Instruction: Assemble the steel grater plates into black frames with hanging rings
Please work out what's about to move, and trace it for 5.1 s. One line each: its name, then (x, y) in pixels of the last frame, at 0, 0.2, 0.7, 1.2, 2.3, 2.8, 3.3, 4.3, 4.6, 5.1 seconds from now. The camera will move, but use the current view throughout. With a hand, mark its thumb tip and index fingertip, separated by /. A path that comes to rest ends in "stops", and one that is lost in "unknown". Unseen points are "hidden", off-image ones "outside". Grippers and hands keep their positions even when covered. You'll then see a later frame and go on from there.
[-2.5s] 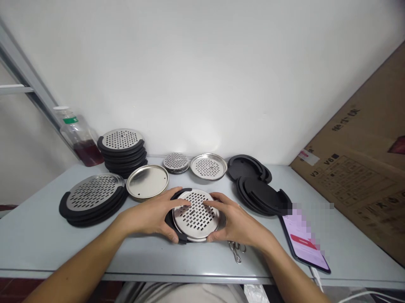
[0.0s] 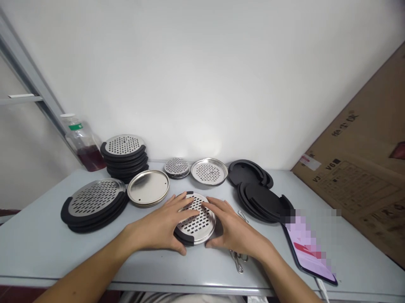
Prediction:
round black plastic frame: (192, 221) (193, 216) (197, 205) (192, 226) (189, 237) stops
perforated steel grater plate: (195, 219) (195, 215) (200, 189) hidden hidden hidden hidden hidden hidden hidden
bunch of metal hooks and rings: (238, 259) (238, 259) (238, 259) (238, 259) (238, 259) (245, 257) (239, 242) (231, 220) (232, 228) (224, 226)
left hand: (184, 256)/(200, 213) (187, 245)/(202, 217) (185, 196)/(191, 187) (187, 204)/(187, 201) (186, 209)/(183, 203) (247, 278)/(254, 254) unknown
right hand: (209, 249)/(202, 201) (208, 242)/(203, 202) (218, 199)/(216, 190) (208, 205)/(204, 195) (225, 203)/(218, 200) (234, 191)/(228, 189) (234, 190)/(230, 190) (231, 192)/(227, 193) (229, 195)/(225, 194) (219, 209)/(213, 203)

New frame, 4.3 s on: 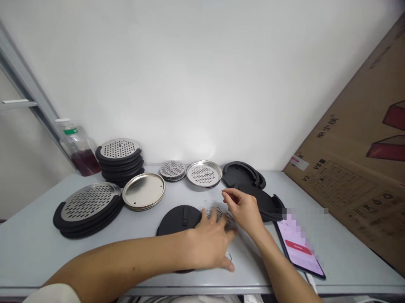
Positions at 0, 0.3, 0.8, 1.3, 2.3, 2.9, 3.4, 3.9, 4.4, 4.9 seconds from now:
bunch of metal hooks and rings: (223, 219) (224, 226) (213, 222) stops
small metal split ring: hidden hidden hidden hidden (212, 205) (208, 198) (181, 210) (182, 211) (181, 211) (180, 207)
small metal snap hook: hidden hidden hidden hidden (216, 209) (215, 210) (200, 204) (188, 213) (185, 212) (189, 204)
left hand: (234, 269)/(235, 227) (227, 235)/(224, 208) (189, 264)/(201, 212) (186, 268)/(200, 216) (214, 207)/(214, 204) (211, 203)/(211, 200) (183, 213)/(186, 215) (185, 209)/(183, 216) (186, 209)/(183, 217) (181, 213)/(184, 208)
right hand: (224, 192)/(221, 193) (222, 196)/(219, 195) (214, 210)/(207, 204) (217, 206)/(212, 201) (222, 212)/(217, 210) (222, 214)/(217, 209) (203, 205)/(199, 207) (187, 214)/(182, 213) (189, 214)/(180, 216) (194, 208)/(187, 206)

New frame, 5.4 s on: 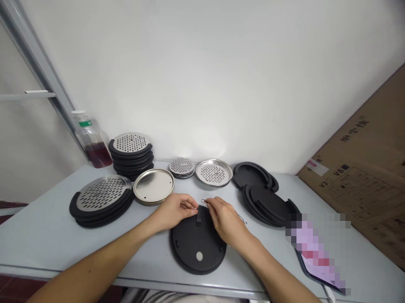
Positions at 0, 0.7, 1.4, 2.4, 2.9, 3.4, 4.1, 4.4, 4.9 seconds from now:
left hand: (198, 212)/(198, 210) (198, 204)/(203, 203) (197, 205)/(203, 205) (198, 202)/(203, 202) (199, 204)/(199, 203) (199, 206)/(200, 201) (199, 205)/(199, 204) (194, 205)/(196, 203) (193, 203)/(195, 202)

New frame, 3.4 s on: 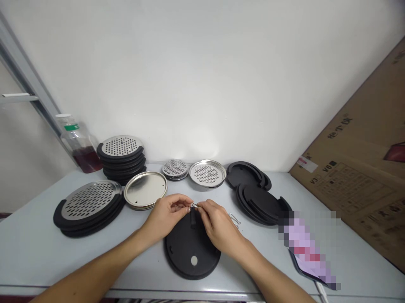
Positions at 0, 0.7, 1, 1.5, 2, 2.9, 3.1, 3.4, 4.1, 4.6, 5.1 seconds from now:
small metal split ring: (190, 206) (185, 216) (184, 216) (186, 205) (190, 204) stops

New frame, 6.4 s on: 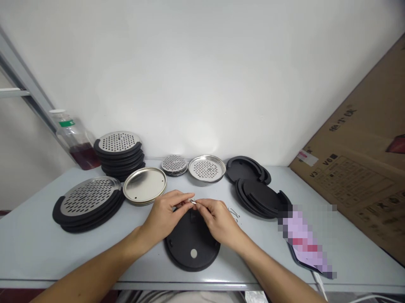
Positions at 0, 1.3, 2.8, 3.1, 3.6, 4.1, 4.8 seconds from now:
left hand: (191, 203)/(196, 195) (190, 204)/(196, 200) (187, 202)/(193, 202) (186, 201)/(193, 201) (186, 203)/(192, 203) (186, 203)/(192, 204) (188, 203)/(197, 205)
right hand: (199, 204)/(198, 217) (194, 211)/(191, 192) (200, 204)/(190, 202) (200, 203)/(190, 201) (200, 205)/(191, 204) stops

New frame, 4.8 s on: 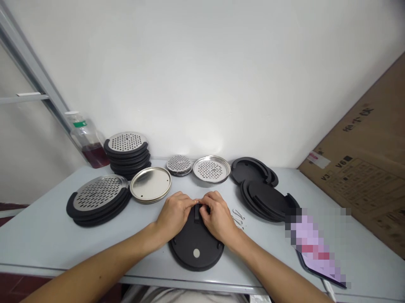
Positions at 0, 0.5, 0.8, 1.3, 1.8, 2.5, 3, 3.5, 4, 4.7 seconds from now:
left hand: (193, 202)/(201, 205) (192, 201)/(199, 199) (190, 200)/(196, 198) (189, 201)/(196, 200) (190, 201)/(196, 199) (189, 201)/(196, 201) (189, 201)/(197, 201) (189, 202)/(195, 197) (190, 202)/(195, 202) (191, 202)/(197, 202)

